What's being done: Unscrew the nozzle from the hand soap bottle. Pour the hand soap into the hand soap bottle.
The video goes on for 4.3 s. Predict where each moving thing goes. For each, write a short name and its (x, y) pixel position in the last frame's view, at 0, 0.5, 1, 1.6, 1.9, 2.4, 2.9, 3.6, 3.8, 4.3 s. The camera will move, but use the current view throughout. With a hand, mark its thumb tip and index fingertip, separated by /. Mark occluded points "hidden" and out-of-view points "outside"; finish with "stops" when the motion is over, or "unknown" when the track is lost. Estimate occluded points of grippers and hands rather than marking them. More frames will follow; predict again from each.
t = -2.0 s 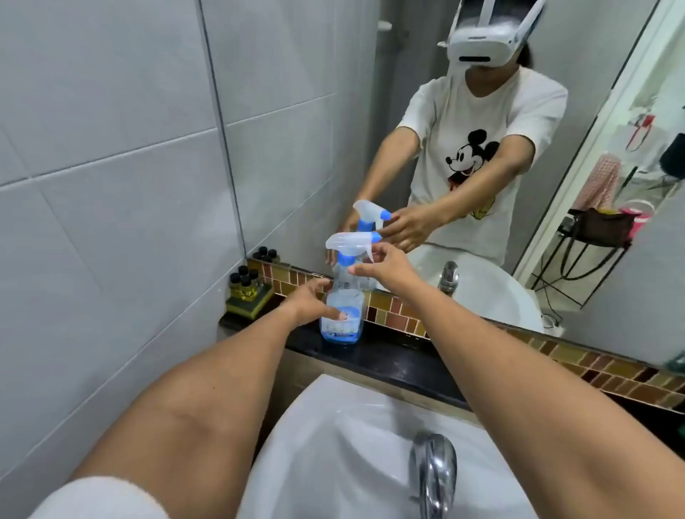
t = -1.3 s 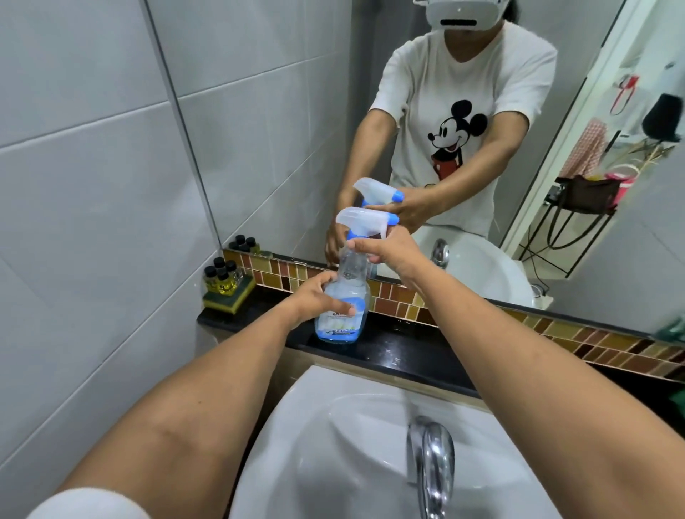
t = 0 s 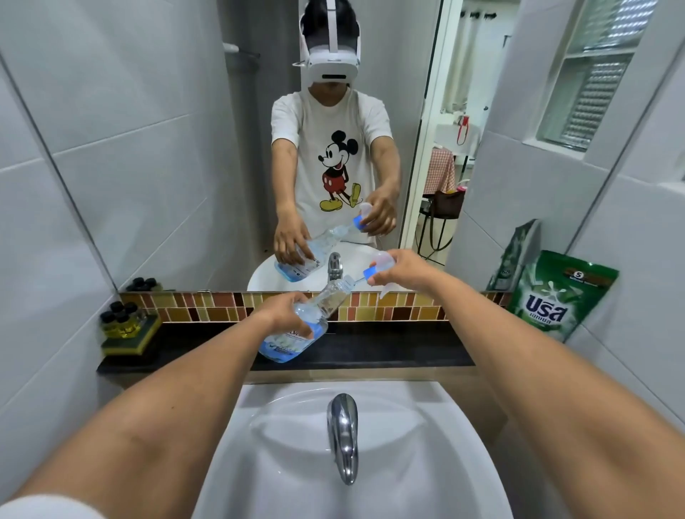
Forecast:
clear bottle with blue label: (300, 326) (282, 323) (279, 324) (268, 327) (273, 324) (281, 321) (306, 325) (323, 318) stops
white and blue spray nozzle: (380, 266) (418, 254) (426, 256) (424, 263) (421, 270) (425, 295) (392, 320) (366, 330) stops
left hand: (313, 338)/(307, 307) (295, 333)/(288, 305) (293, 329)/(281, 306) (285, 330)/(267, 315) (291, 323)/(275, 309) (295, 323)/(277, 307) (314, 333)/(305, 312) (329, 329)/(323, 305) (328, 330)/(321, 302) (314, 336)/(308, 317)
right hand: (367, 283)/(371, 269) (399, 250)/(407, 249) (405, 249)/(414, 253) (407, 254)/(414, 256) (402, 261)/(412, 264) (411, 285)/(418, 291) (383, 314)/(390, 317) (369, 324)/(371, 323) (371, 321)/(373, 317) (337, 331)/(340, 312)

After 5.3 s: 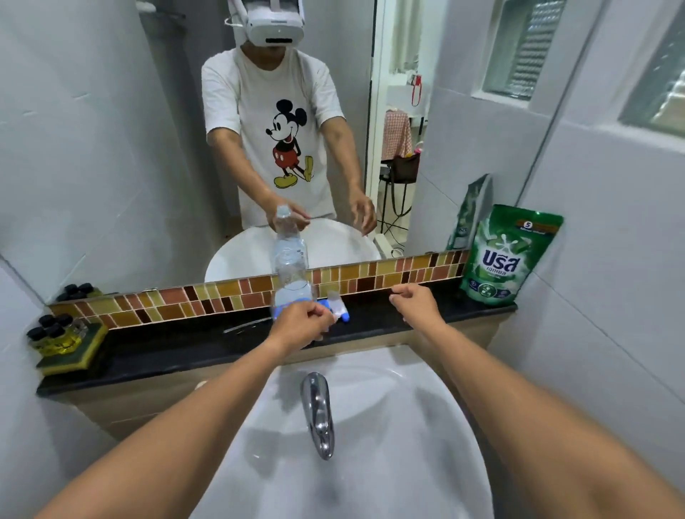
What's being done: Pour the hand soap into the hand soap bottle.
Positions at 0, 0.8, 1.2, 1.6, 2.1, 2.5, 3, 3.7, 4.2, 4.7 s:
green soap refill pouch: (506, 255) (506, 255) (495, 255) (475, 256) (415, 261) (409, 236) (387, 216) (346, 204) (341, 207) (340, 202)
left hand: (335, 316)/(332, 324) (461, 263)/(458, 251) (461, 264)/(465, 253) (440, 240)/(432, 228) (424, 211)/(414, 212) (431, 164)/(417, 167) (347, 173)/(342, 161) (275, 222)/(264, 222) (276, 234)/(262, 239) (277, 236)/(264, 241)
right hand: (391, 296)/(392, 289) (521, 282)/(525, 273) (509, 271)/(508, 267) (498, 265)/(496, 262) (445, 261)/(442, 262) (435, 293)/(407, 297) (405, 262)/(395, 263) (378, 231)/(380, 238) (373, 220)/(383, 221) (375, 210)/(384, 211)

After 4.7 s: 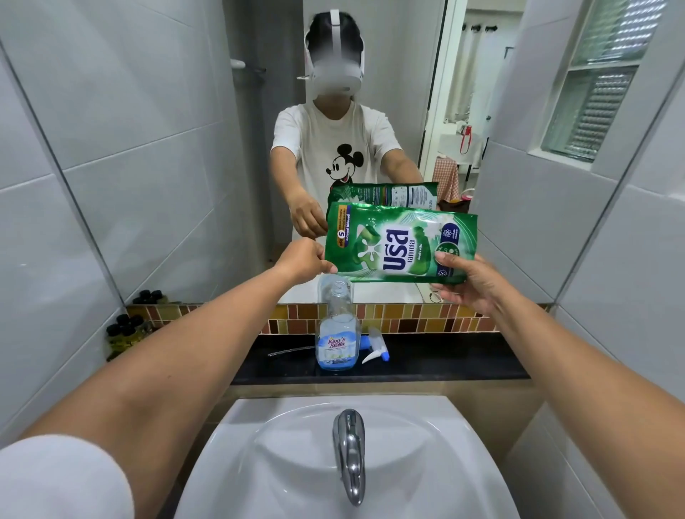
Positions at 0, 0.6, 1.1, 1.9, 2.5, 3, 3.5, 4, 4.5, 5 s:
green soap refill pouch: (399, 245) (400, 241) (397, 238) (394, 235) (395, 233) (394, 231) (391, 229) (390, 227) stops
right hand: (434, 257)/(441, 257) (436, 250)/(444, 249) (433, 247)/(444, 243) (431, 240)/(443, 236) (432, 236)/(444, 233) (431, 235)/(443, 231) (429, 232)/(442, 226) (428, 228)/(442, 220) (427, 225)/(440, 218) (425, 222)/(440, 215)

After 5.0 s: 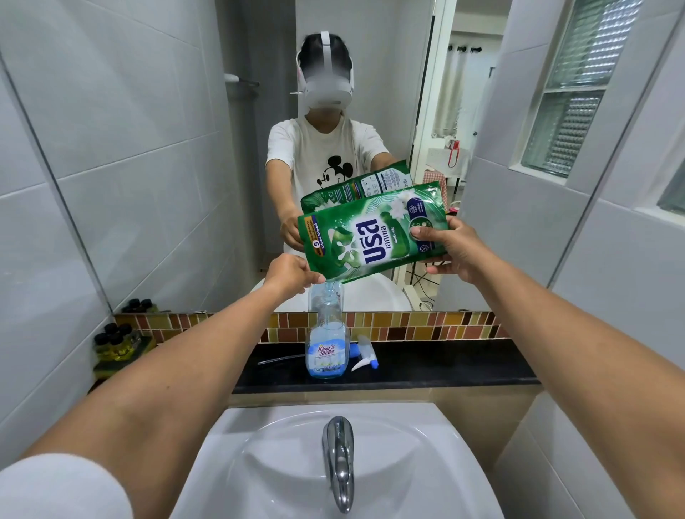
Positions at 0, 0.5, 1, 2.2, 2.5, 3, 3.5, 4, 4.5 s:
right hand: (411, 232)/(426, 226) (410, 228)/(425, 221) (409, 226)/(425, 215) (408, 222)/(423, 212) stops

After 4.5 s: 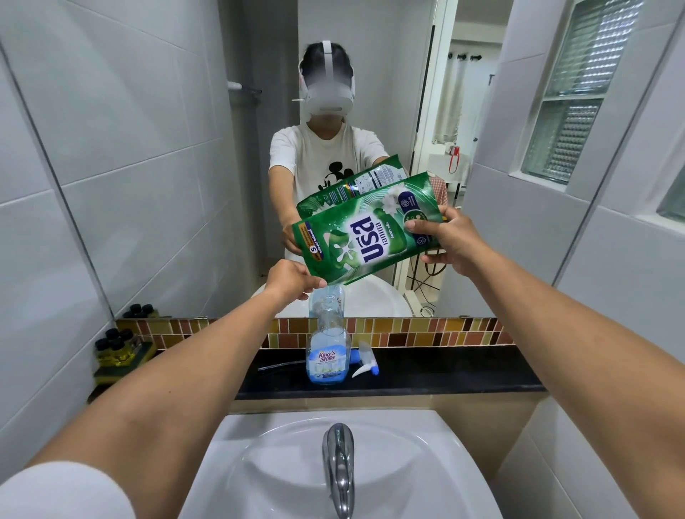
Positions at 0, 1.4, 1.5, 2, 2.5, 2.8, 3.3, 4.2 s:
green soap refill pouch: (369, 230) (367, 232) (366, 232) (366, 232) (367, 232) (368, 232) (374, 239) (383, 257)
right hand: (405, 226)/(421, 215) (410, 229)/(423, 209) (410, 229)/(423, 210) (412, 228)/(422, 209) (412, 228)/(424, 211) (414, 228)/(425, 212) (420, 238)/(433, 224) (426, 266)/(439, 258)

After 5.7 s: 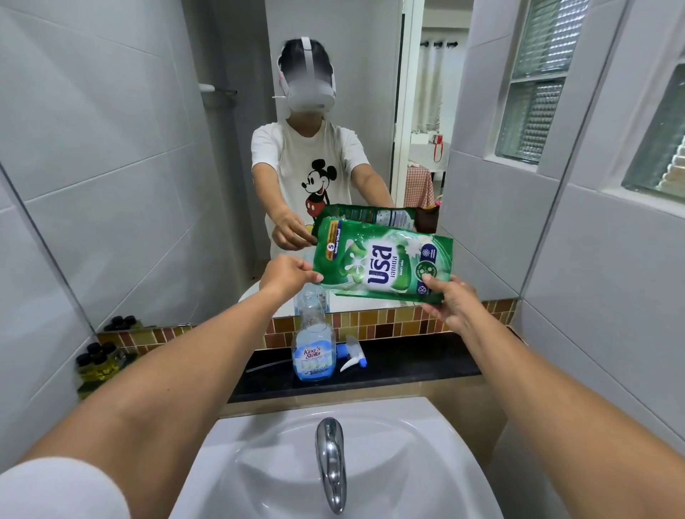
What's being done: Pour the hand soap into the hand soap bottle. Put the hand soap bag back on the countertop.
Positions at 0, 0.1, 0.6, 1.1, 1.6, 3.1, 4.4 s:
green soap refill pouch: (382, 261) (386, 262) (399, 279) (415, 314) (464, 317) (512, 300) (511, 307)
left hand: (323, 277)/(315, 281) (326, 265)/(319, 268) (354, 244)/(348, 247) (403, 258)/(399, 256) (439, 266)/(428, 249) (475, 292)/(473, 293) (413, 359)/(410, 353)
right hand: (419, 280)/(429, 278) (417, 290)/(422, 292) (409, 319)/(416, 325) (441, 314)/(449, 303) (487, 297)/(484, 297) (548, 298)/(537, 294) (440, 340)/(441, 341)

